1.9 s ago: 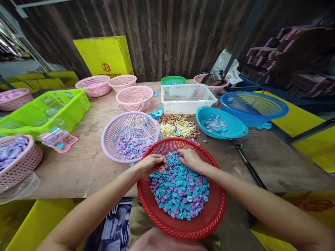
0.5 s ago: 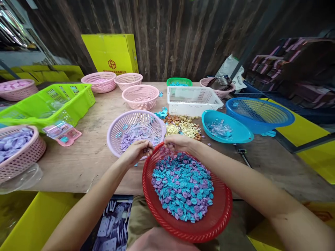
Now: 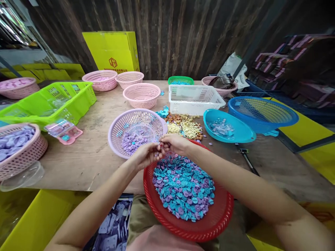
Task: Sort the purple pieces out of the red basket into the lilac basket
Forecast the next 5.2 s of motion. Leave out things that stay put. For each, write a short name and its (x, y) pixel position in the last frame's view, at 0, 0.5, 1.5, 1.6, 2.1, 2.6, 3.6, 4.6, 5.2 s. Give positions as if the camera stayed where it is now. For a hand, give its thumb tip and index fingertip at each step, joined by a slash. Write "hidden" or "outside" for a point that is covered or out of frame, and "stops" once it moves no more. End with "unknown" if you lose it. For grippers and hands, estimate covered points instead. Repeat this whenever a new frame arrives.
bunch of small purple hooks: hidden hidden (131, 162) (117, 169) (119, 171) stops
left hand: (159, 145)/(160, 150) (168, 153)/(173, 151) (131, 150)/(130, 158) (116, 156)/(117, 165) (129, 166)/(127, 169) (145, 155)/(146, 151) (193, 174)/(189, 171) (195, 176)/(189, 177) (181, 162)/(187, 166)
right hand: (160, 142)/(160, 142) (163, 156)/(157, 157) (185, 159)/(183, 159) (183, 158)/(181, 159) (180, 159)/(180, 159) (176, 156)/(175, 156) (197, 160)/(200, 162) (190, 169)/(190, 172) (178, 174)/(172, 174)

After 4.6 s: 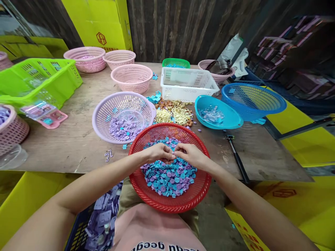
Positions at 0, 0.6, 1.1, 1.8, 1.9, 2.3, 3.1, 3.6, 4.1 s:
left hand: (178, 158)/(173, 160) (166, 146)/(172, 149) (97, 145)/(100, 148) (159, 168)/(161, 168) (161, 171)/(163, 170) (161, 169)/(158, 168) (161, 163)/(164, 163) (161, 152)/(161, 153) (158, 149)/(162, 146)
right hand: (175, 152)/(175, 155) (162, 156)/(156, 156) (170, 177)/(168, 174) (166, 173)/(162, 171) (168, 172)/(166, 171) (185, 160)/(186, 158) (180, 177)/(177, 174) (182, 172)/(180, 168) (184, 154)/(184, 157)

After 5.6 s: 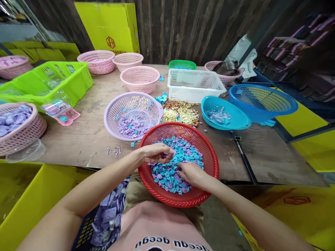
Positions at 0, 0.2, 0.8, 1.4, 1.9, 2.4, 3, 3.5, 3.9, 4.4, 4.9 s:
handful of purple plastic pieces: hidden (182, 157) hidden hidden hidden hidden hidden hidden (144, 117) hidden hidden
left hand: (175, 155)/(170, 157) (167, 148)/(164, 151) (159, 147)/(163, 144) (179, 181)/(179, 178) (177, 172)/(180, 171) (182, 175)/(180, 174) (189, 184)/(182, 182) (186, 180)/(179, 178) (141, 115)/(140, 117) (181, 171)/(186, 174) (184, 176)/(184, 174)
right hand: (179, 172)/(180, 173) (177, 155)/(180, 158) (174, 152)/(170, 153) (189, 180)/(186, 179) (195, 169)/(191, 169) (191, 176)/(192, 177) (197, 180)/(198, 185) (195, 179)/(195, 180) (144, 123)/(144, 124) (200, 170)/(194, 173) (196, 175)/(196, 173)

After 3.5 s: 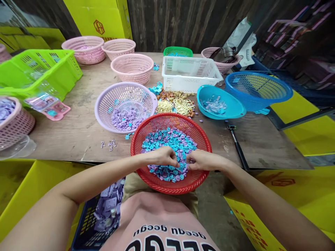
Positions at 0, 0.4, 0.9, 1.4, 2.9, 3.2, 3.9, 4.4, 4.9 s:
left hand: (180, 168)/(173, 167) (132, 105)/(132, 107) (175, 160)/(180, 163) (178, 164)/(178, 163) (177, 170)/(179, 174) (177, 171)/(177, 171) (180, 168)/(181, 171) (183, 172)/(176, 175) (180, 175)/(179, 172)
right hand: (189, 167)/(189, 168) (137, 114)/(136, 115) (194, 158)/(188, 161) (190, 163)/(190, 161) (185, 161)/(183, 162) (185, 161)/(185, 161) (187, 157)/(186, 158) (190, 173)/(183, 170) (191, 168)/(187, 171)

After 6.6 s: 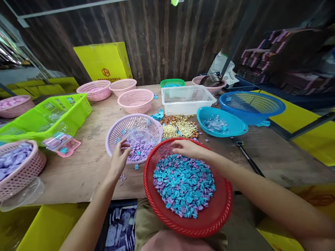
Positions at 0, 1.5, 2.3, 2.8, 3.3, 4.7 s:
red plastic basket: (188, 187) (188, 187) (188, 187) (190, 180) (193, 191) (193, 181)
left hand: (130, 148)/(126, 140) (129, 152)/(132, 151) (156, 158)/(155, 149) (149, 181)/(148, 171) (154, 177)/(156, 171) (180, 172)/(178, 172)
right hand: (173, 151)/(169, 148) (142, 154)/(140, 153) (191, 152)/(189, 143) (229, 168)/(224, 165) (222, 170)/(219, 172) (196, 160)/(196, 162)

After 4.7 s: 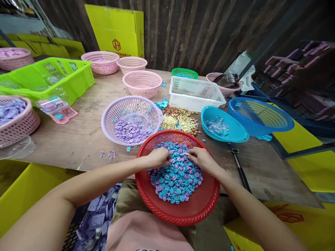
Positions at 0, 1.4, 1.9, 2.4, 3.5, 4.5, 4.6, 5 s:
left hand: (169, 163)/(168, 163) (179, 169)/(176, 169) unknown
right hand: (188, 155)/(187, 157) (216, 220)/(219, 224) unknown

